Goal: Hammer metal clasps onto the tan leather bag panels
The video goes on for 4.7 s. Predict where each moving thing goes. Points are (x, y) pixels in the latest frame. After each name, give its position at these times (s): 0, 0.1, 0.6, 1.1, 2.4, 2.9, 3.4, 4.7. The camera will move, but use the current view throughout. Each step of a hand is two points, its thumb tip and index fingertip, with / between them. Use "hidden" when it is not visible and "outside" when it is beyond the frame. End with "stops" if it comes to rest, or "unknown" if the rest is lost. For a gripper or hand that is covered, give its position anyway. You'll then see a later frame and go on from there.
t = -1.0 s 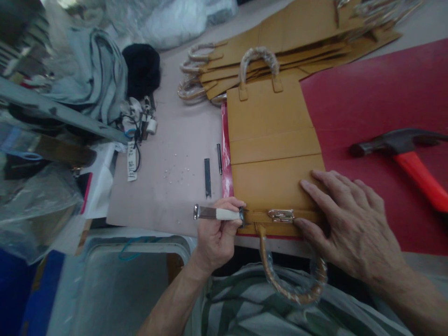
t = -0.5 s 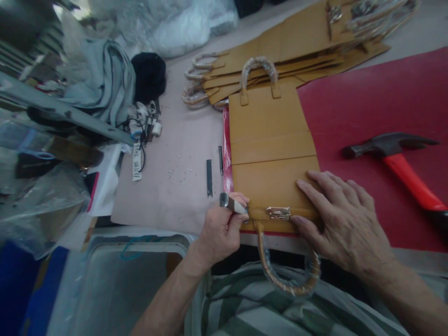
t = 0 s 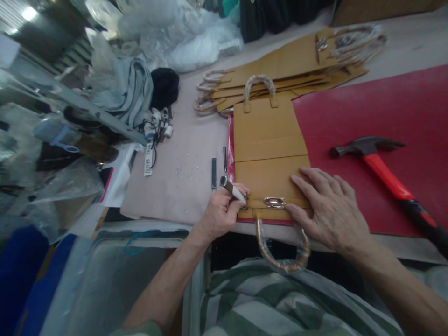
claw hammer with red and black handle: (393, 186) (393, 186) (393, 186) (393, 186) (395, 185) (334, 238) hidden (409, 201)
two-pronged metal punch: (234, 190) (234, 192) (239, 195) (238, 194) (243, 194) (248, 193) (248, 193) (261, 192)
left hand: (241, 200)/(246, 198) (241, 201)/(246, 199) (244, 204)/(249, 201) (243, 205)/(249, 200) (245, 205)/(251, 201) (246, 204)/(252, 202) (245, 205)/(252, 202) (276, 199)/(279, 195)
right hand: (289, 201)/(293, 178) (289, 201)/(293, 178) (289, 202)/(293, 178) (352, 188)/(355, 173) (364, 191)/(381, 216) (375, 275)/(385, 284) unknown

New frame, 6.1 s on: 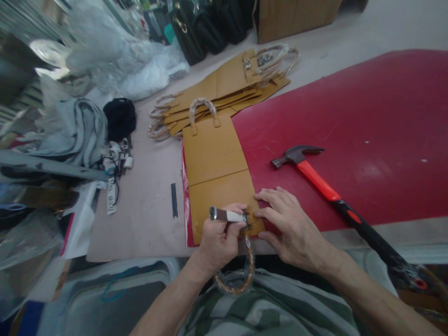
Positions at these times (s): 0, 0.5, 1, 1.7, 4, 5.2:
claw hammer with red and black handle: (333, 196) (333, 196) (333, 196) (325, 202) (331, 186) (331, 186)
two-pronged metal punch: (229, 216) (233, 215) (234, 214) (243, 209) (221, 201) (146, 200)
left hand: (240, 220)/(244, 216) (243, 221)/(247, 218) (243, 222)/(246, 218) (247, 222)/(251, 218) (248, 209)/(253, 207) (204, 232)/(208, 232)
right hand: (263, 228)/(257, 220) (261, 229)/(256, 218) (335, 211)/(335, 204) (319, 211)/(318, 211) (248, 239)/(245, 210) (251, 223)/(241, 218)

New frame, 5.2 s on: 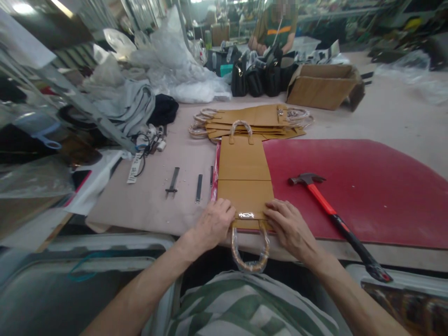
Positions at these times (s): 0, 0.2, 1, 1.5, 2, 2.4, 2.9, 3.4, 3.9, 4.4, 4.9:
flat dark metal punch: (199, 188) (199, 188) (199, 188) (199, 188) (199, 185) (195, 185) (229, 199) (234, 205) (239, 208) (241, 209) (245, 208)
left hand: (230, 218)/(232, 219) (230, 221)/(234, 220) (221, 223)/(233, 223) (197, 189)/(200, 187) (202, 187)/(197, 190) (202, 186)/(196, 187) (236, 201)/(229, 194) (240, 207)/(239, 204) (242, 210)/(246, 208) (246, 212)/(249, 209) (247, 213)/(251, 210)
right hand: (272, 219)/(264, 214) (267, 223)/(259, 217) (272, 221)/(266, 222) (262, 219)/(261, 212) (263, 218)/(261, 213) (263, 218)/(261, 214) (263, 219)/(260, 214) (263, 219)/(261, 214) (263, 219)/(262, 215) (263, 220)/(262, 216) (271, 222)/(270, 220)

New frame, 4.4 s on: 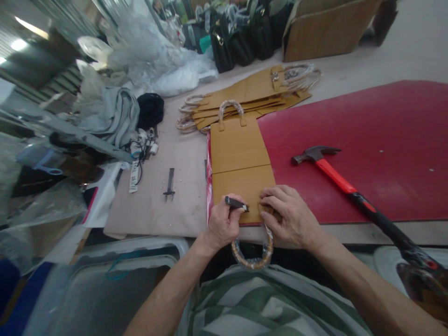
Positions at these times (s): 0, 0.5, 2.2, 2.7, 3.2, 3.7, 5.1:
claw hammer with red and black handle: (347, 188) (347, 188) (388, 222) (357, 231) (291, 196) (281, 190) (282, 191)
flat dark metal punch: (237, 203) (241, 203) (247, 202) (244, 204) (244, 206) (238, 205) (228, 206)
right hand: (263, 213)/(261, 208) (271, 214)/(270, 212) (340, 232)/(363, 244) (329, 238)/(344, 254) (278, 195)/(287, 201) (269, 195)/(280, 194) (269, 195)/(281, 194)

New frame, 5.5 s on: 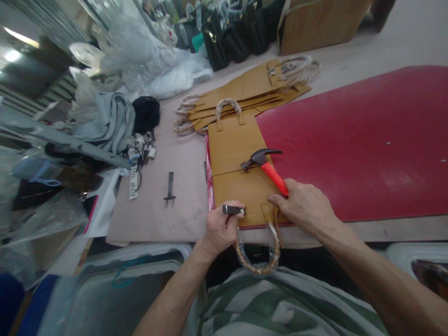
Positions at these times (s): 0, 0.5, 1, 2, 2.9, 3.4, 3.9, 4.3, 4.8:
claw hammer with red and black handle: (285, 190) (284, 190) (294, 189) (422, 217) (367, 190) stops
flat dark metal punch: (234, 210) (236, 210) (237, 209) (239, 206) (239, 208) (192, 177) (190, 186) (188, 193) (188, 193)
thin round metal punch: (206, 172) (206, 172) (206, 172) (206, 172) (206, 172) (206, 172) (206, 172) (206, 172) (197, 173)
left hand: (238, 212)/(243, 209) (240, 212)/(245, 209) (240, 213)/(246, 209) (243, 213)/(247, 210) (245, 212)/(247, 209) (197, 186)/(198, 190) (200, 173)/(197, 178) (200, 172)/(200, 174) (203, 172)/(203, 173)
right hand: (273, 195)/(285, 194) (271, 195)/(284, 193) (288, 190)/(294, 200) (339, 238)/(358, 249) (274, 201)/(272, 190) (270, 204)/(264, 190) (270, 204)/(263, 195) (268, 202)/(264, 188) (267, 203)/(263, 191)

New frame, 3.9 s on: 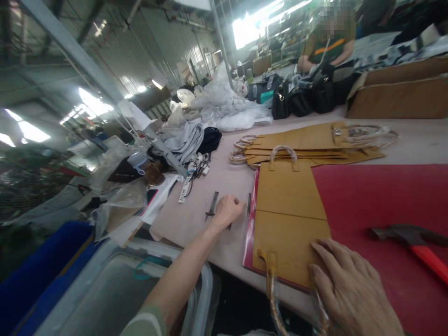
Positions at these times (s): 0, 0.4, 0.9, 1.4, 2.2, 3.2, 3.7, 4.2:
claw hammer with red and black handle: (435, 265) (435, 265) (435, 265) (435, 265) (435, 265) outside hidden hidden
thin round metal punch: (249, 203) (249, 203) (242, 202) (283, 247) (285, 247) (292, 258) stops
left hand: (243, 203)/(239, 207) (244, 203)/(242, 203) (248, 204)/(247, 204) (291, 248)/(285, 246) (289, 248)/(287, 248) (291, 263)/(297, 266) stops
right hand: (319, 268)/(310, 253) (318, 265)/(313, 247) (316, 266)/(312, 249) (316, 265)/(312, 249) (316, 266)/(313, 250) (420, 289)/(445, 309) (378, 308)/outside (373, 314)/outside

